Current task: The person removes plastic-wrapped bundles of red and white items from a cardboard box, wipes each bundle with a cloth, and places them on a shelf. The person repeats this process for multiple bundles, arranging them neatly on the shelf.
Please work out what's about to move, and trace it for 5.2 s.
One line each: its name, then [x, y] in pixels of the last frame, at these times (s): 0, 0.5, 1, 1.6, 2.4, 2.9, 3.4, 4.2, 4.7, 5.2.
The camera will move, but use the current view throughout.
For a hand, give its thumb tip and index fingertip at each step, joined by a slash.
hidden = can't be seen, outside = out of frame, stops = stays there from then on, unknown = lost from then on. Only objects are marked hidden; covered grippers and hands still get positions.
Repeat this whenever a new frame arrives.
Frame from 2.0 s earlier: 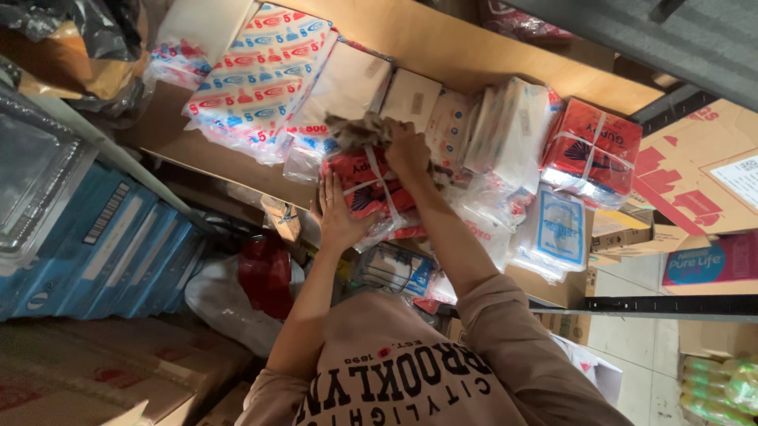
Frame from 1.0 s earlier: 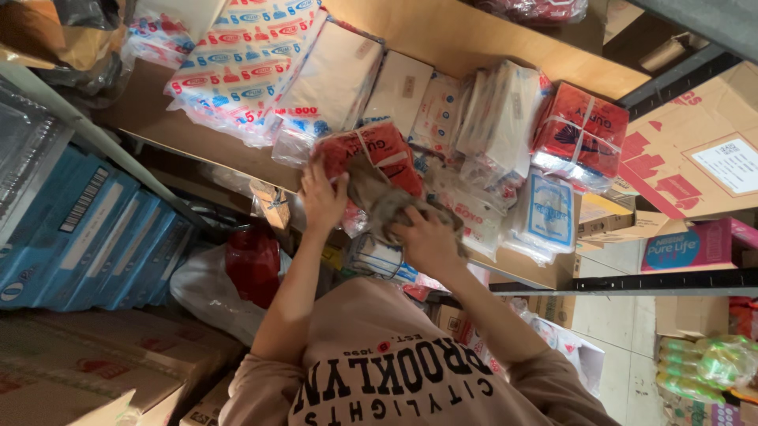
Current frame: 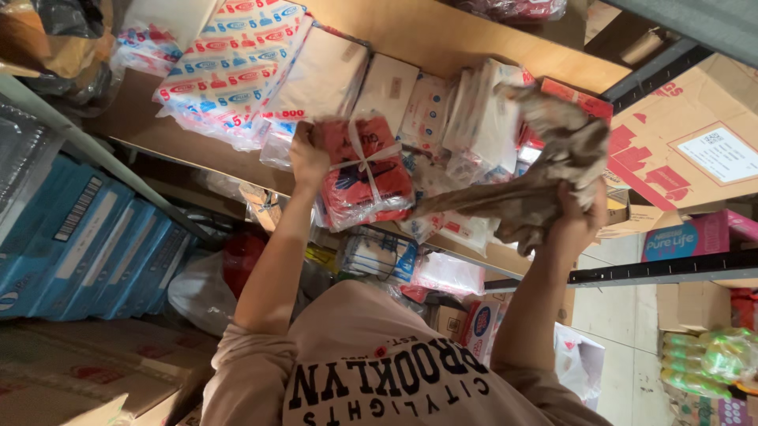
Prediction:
brown wiping cloth: [550, 168] [588, 154] [359, 146] [346, 133] [383, 120] [389, 133] stops
tied bundle of red plastic bags: [364, 169] [386, 176] [366, 173] [359, 177] [363, 170] [354, 160] [505, 140] [584, 141] stops
left hand: [316, 136]/[312, 125] [369, 212]/[375, 207] [381, 222]/[367, 204] [376, 223]/[367, 208] [374, 221]/[368, 210] [350, 173]/[347, 168] [488, 211]/[500, 189] [419, 204]/[414, 174] [410, 210]/[403, 180] [418, 214]/[413, 184]
right hand: [561, 187]/[579, 166] [591, 171]/[619, 155] [384, 206]/[373, 187] [355, 152]/[338, 143] [394, 136]/[389, 118] [366, 213]/[369, 164] [476, 193]/[497, 182] [573, 140]/[585, 171] [573, 152]/[616, 171] [574, 144]/[603, 158]

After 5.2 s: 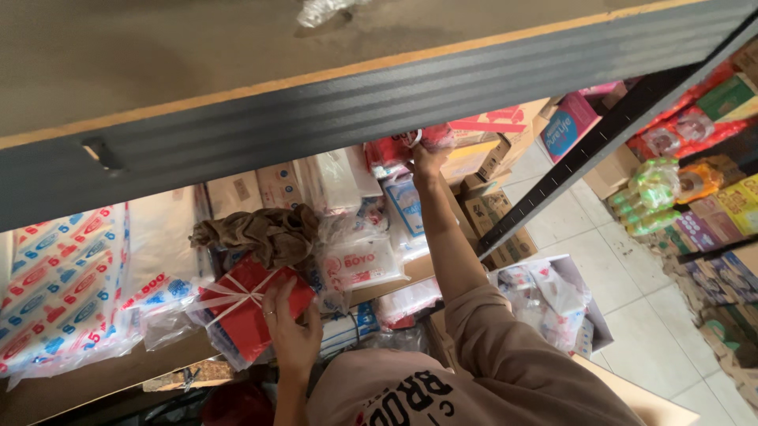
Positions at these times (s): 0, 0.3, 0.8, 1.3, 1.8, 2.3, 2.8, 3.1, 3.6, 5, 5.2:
brown wiping cloth: [263, 233] [263, 233] [263, 233] [263, 233] [263, 233] [263, 233] [263, 233] [263, 233] [263, 233] [280, 222] [286, 213]
tied bundle of red plastic bags: [410, 142] [401, 128] stops
tied bundle of red plastic bags: [251, 303] [251, 303] [251, 303] [251, 303] [251, 303] [251, 303] [251, 303] [251, 303] [251, 303] [269, 288] [265, 284]
left hand: [315, 301]/[292, 280] [281, 290]/[253, 287] [399, 270]/[391, 256] [516, 355]/[525, 340] [522, 400]/[503, 396] [508, 392]/[502, 409] [462, 351]/[472, 331] [398, 312]/[401, 296] [240, 324]/[201, 324] [247, 307]/[200, 326] [241, 293]/[199, 297]
right hand: [412, 139]/[442, 133] [424, 167]/[442, 160] [450, 244]/[460, 226] [539, 364]/[544, 350] outside/[557, 413] outside [523, 397]/[546, 393] [410, 305]/[431, 280] [277, 265]/[268, 236] [277, 229]/[274, 213] [295, 223]/[293, 206]

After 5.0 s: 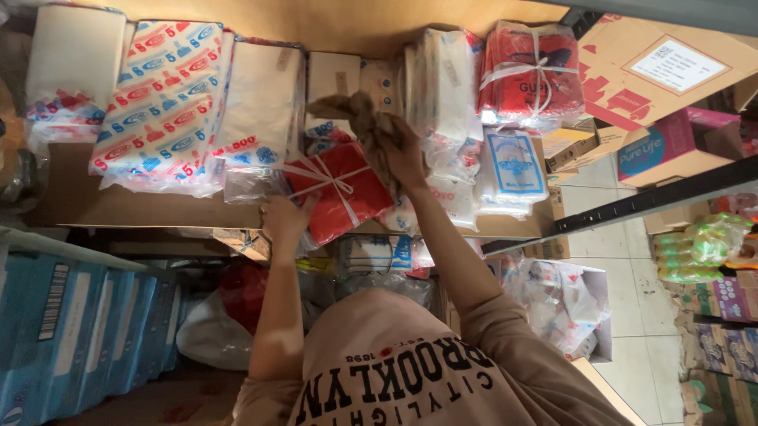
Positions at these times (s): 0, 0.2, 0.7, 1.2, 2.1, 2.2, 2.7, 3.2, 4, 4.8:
brown wiping cloth: [373, 130] [385, 123] [440, 89] [338, 165] [330, 144] [334, 175] [361, 138] [289, 203] [360, 147] [366, 142]
tied bundle of red plastic bags: [338, 189] [338, 184] [346, 196] [335, 214] [337, 206] [331, 211] [341, 202] [348, 186] [346, 214] [534, 91]
left hand: [318, 198]/[270, 200] [320, 183]/[280, 173] [339, 232]/[345, 216] [338, 248]/[340, 239] [336, 245]/[338, 235] [335, 247]/[336, 240] [337, 247]/[341, 236] [333, 248]/[335, 244] [293, 183]/[295, 175] [438, 164]/[436, 128]
right hand: [379, 134]/[381, 116] [401, 134]/[404, 117] [449, 108]/[455, 94] [334, 190]/[322, 177] [331, 179]/[321, 161] [332, 215]/[315, 194] [352, 166]/[344, 148] [313, 232]/[295, 224] [401, 196]/[376, 175] [531, 95]/[532, 100]

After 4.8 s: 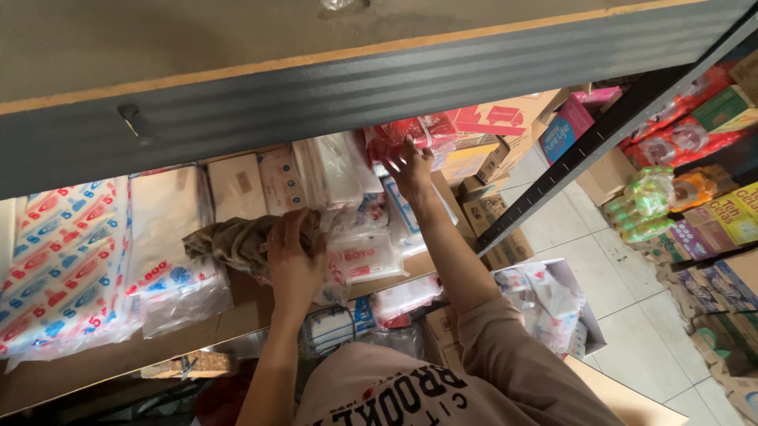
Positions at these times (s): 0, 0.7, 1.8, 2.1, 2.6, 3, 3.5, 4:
tied bundle of red plastic bags: [411, 136] [407, 121] stops
flat white packet with blue print: hidden outside outside outside outside outside outside [578, 416]
left hand: [322, 238]/[304, 209] [345, 265]/[332, 244] [514, 405]/[519, 395] [532, 423]/[536, 414] outside/[556, 425] outside outside/[570, 410] [588, 416]/[580, 411]
right hand: [407, 141]/[414, 143] [415, 190]/[423, 188] [487, 404]/[492, 403] [518, 425]/outside outside outside outside outside

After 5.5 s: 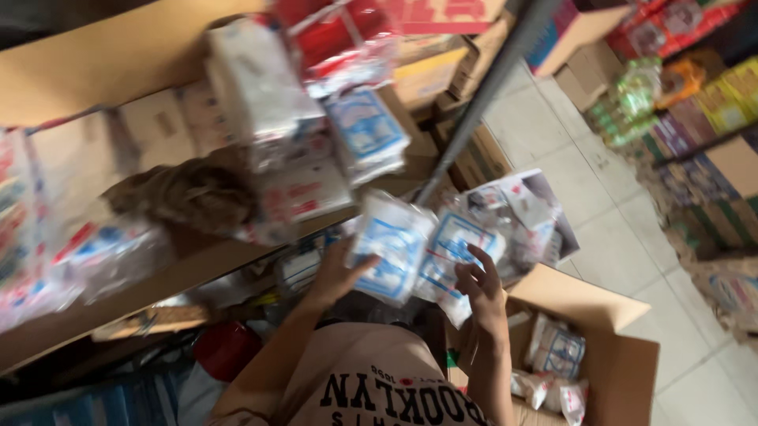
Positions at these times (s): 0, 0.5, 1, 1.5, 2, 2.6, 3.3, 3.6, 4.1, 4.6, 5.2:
brown wiping cloth: [189, 199] [189, 199] [189, 199] [168, 198] [197, 147] [207, 185] [240, 234] [300, 228] [312, 210] [237, 193] [229, 304]
flat white packet with blue print: [388, 246] [187, 215] [159, 234] [154, 240] stops
white blue-printed bundle tied with red string: [459, 260] [268, 214] [175, 239] [125, 280] [116, 274] [216, 261] [181, 245] [203, 251] [234, 247] [269, 272] [179, 285]
left hand: [379, 258]/[376, 246] [170, 230]/[146, 231] [180, 246]/[174, 235] [147, 290]/[134, 276] [157, 289]/[136, 270] [249, 272]/[225, 251] [199, 270]/[202, 246] [184, 273]/[191, 247] [216, 254]/[191, 236] [276, 261]/[285, 236] [215, 275]/[224, 235]
right hand: [460, 270]/[468, 248] [298, 224]/[303, 193] [219, 249]/[215, 213] [175, 215]/[149, 166] [206, 167]/[204, 144] [203, 212]/[207, 172] [268, 303]/[233, 277] [314, 253]/[305, 233] [301, 236]/[293, 224] [247, 215]/[259, 163] [286, 369]/[248, 340]

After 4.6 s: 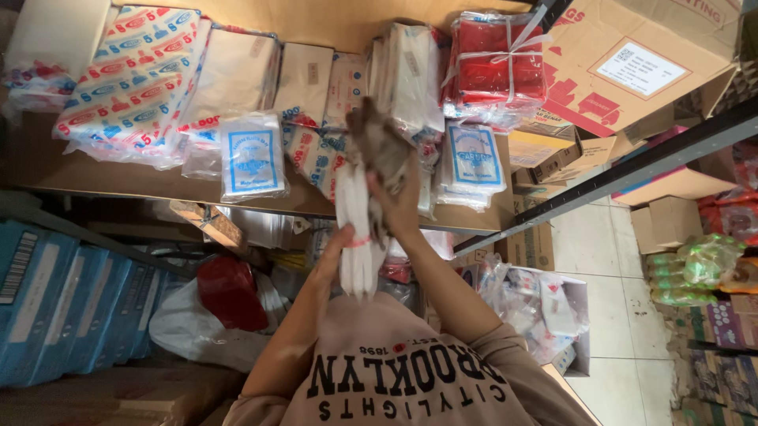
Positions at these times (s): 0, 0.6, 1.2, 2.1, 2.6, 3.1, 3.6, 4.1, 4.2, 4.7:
brown wiping cloth: [381, 154] [331, 235] [352, 137] [294, 201] [335, 135] [353, 151] stops
white blue-printed bundle tied with red string: [356, 231] [293, 199] [321, 233] [286, 250] [305, 229] [308, 198] [472, 164] [477, 154] stops
left hand: [348, 227]/[359, 213] [311, 209]/[325, 183] [300, 224]/[319, 200] [285, 216]/[310, 195] [292, 216]/[319, 193] [287, 181]/[319, 166] [410, 166]/[419, 160] [463, 193]/[459, 155] [464, 188]/[463, 153] [457, 193]/[448, 157]
right hand: [368, 176]/[397, 142] [331, 316]/[316, 274] [345, 149]/[362, 148] [295, 255]/[280, 216] [331, 147]/[345, 110] [358, 188]/[362, 161] [491, 175]/[509, 155] [508, 156]/[508, 149] [512, 153]/[506, 150] [499, 157]/[506, 155]

